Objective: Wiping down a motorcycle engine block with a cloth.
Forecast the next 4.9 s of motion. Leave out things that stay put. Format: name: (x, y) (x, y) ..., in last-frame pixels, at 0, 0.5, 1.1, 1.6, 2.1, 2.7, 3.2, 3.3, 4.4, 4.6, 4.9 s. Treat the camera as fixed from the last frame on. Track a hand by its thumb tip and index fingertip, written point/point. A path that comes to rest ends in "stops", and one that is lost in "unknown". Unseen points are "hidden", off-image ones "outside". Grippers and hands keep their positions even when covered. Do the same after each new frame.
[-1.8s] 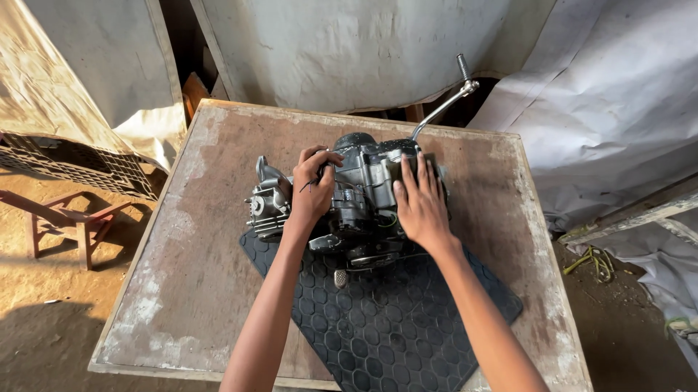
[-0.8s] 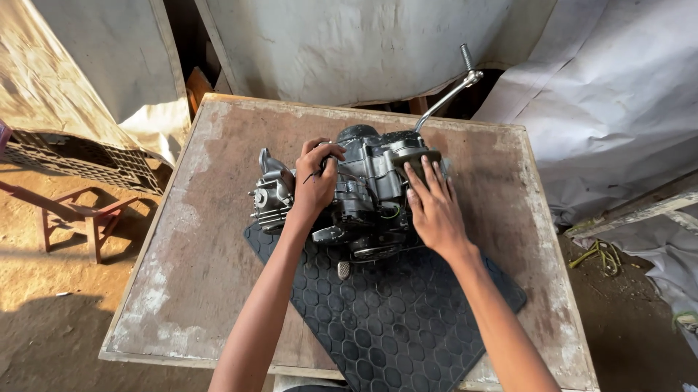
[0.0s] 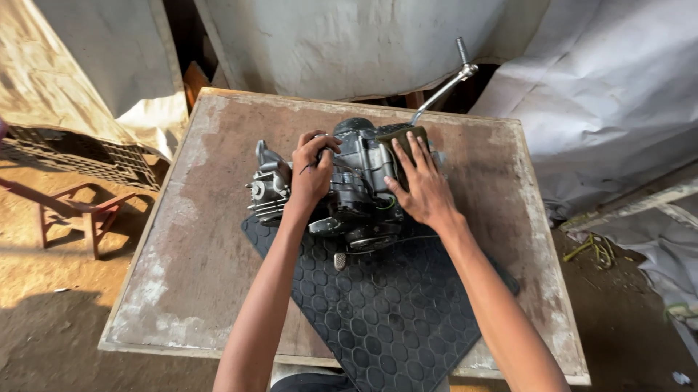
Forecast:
dark olive cloth: (404, 147) (410, 148) (403, 148) (413, 163) (402, 141) (401, 163) (397, 145) (398, 147) (391, 142) (393, 155) (399, 182)
right hand: (387, 179)/(393, 141) (377, 171)/(391, 133) (383, 168)/(389, 136) (380, 187)/(400, 148) (368, 143)/(390, 116) (381, 185)/(389, 153) (366, 144)/(379, 118) (366, 149)/(380, 122) (366, 141)/(375, 117) (371, 170)/(380, 140) (377, 205)/(384, 173)

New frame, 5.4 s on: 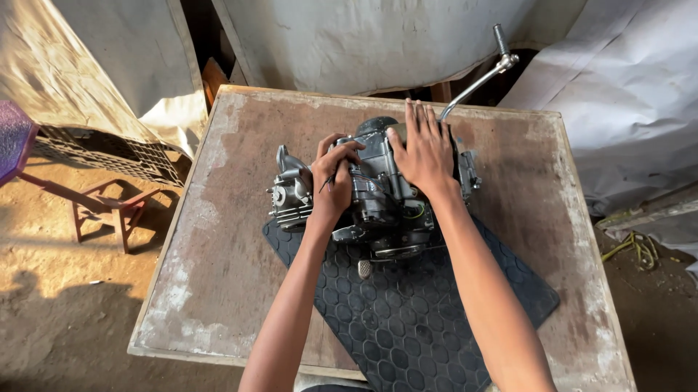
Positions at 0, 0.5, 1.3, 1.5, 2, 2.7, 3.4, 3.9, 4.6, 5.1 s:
dark olive cloth: (420, 144) (427, 177) (419, 150) (423, 151) (441, 168) (433, 143) (441, 142) (441, 142) (446, 167) (436, 142)
right hand: (390, 129)/(407, 101) (402, 199)/(414, 165) (394, 134)/(405, 116) (399, 153)/(413, 129) (414, 181)/(424, 153) (418, 149)/(429, 124) (416, 146)/(430, 118) (419, 140)/(432, 116) (423, 183)/(434, 151) (413, 138)/(421, 117)

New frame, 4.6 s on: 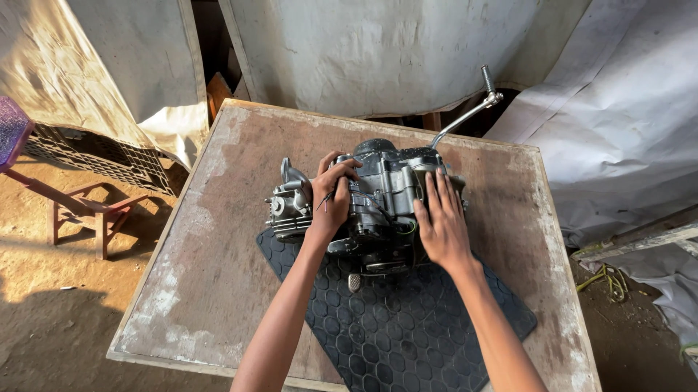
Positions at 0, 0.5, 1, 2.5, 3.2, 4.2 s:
dark olive cloth: (436, 189) (428, 167) (438, 197) (430, 167) (439, 193) (435, 168)
right hand: (415, 203)/(426, 175) (407, 162)/(415, 143) (420, 213)/(428, 182) (403, 166)/(412, 144) (415, 218)/(426, 185) (406, 165)/(417, 141)

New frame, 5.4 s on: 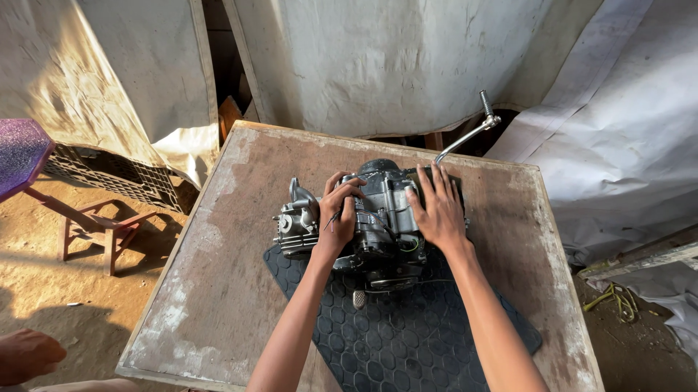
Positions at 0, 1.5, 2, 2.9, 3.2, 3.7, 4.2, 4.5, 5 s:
dark olive cloth: (436, 187) (440, 197) (428, 182) (432, 195) (433, 191) (438, 198) (434, 186) (442, 209) (433, 178)
right hand: (408, 189)/(417, 166) (412, 219)/(421, 187) (400, 190)/(410, 169) (405, 184)/(411, 165) (407, 199)/(413, 174) (414, 209)/(419, 182) (411, 179)/(416, 166) (428, 225)/(430, 196) (417, 179)/(410, 159)

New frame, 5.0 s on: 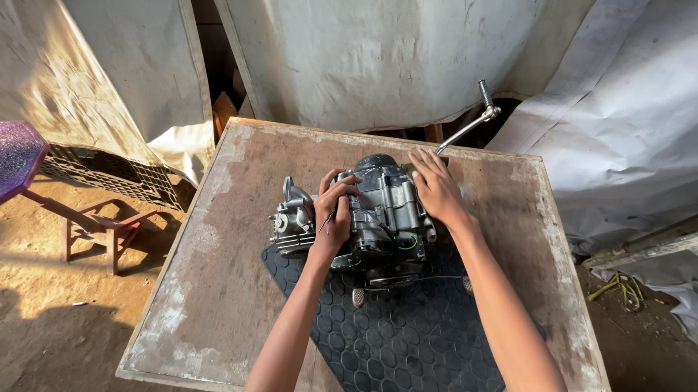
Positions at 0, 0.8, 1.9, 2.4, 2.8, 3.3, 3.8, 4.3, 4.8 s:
dark olive cloth: (431, 173) (438, 189) (425, 171) (433, 180) (433, 187) (427, 176) (434, 190) (428, 179) (437, 201)
right hand: (414, 174)/(407, 153) (425, 197)/(423, 172) (413, 178)/(412, 154) (421, 182)/(430, 160) (429, 194)/(424, 169) (417, 174)/(429, 156) (425, 195)/(429, 169) (416, 171)/(418, 156) (429, 209)/(434, 183)

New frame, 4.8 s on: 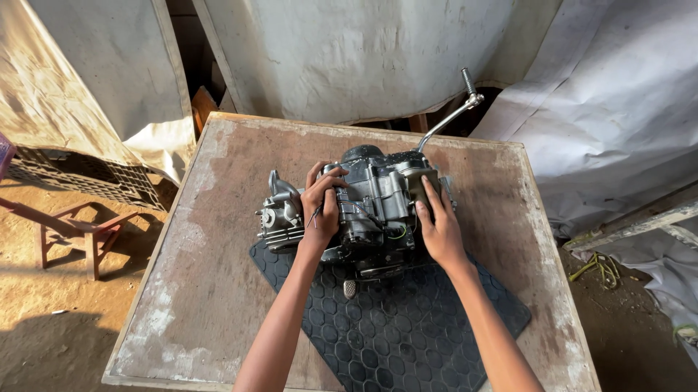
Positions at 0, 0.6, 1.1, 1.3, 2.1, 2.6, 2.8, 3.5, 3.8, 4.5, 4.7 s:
dark olive cloth: (424, 191) (418, 165) (425, 192) (419, 176) (421, 185) (416, 165) (414, 163) (417, 171) (423, 169) (422, 178) (418, 168)
right hand: (416, 199)/(420, 173) (408, 155)/(415, 140) (417, 199)/(433, 174) (411, 180)/(423, 157) (418, 196)/(422, 170) (409, 158)/(410, 145) (407, 161)/(412, 146) (409, 166)/(412, 146) (413, 159)/(411, 145) (412, 180)/(415, 153) (404, 159)/(404, 145)

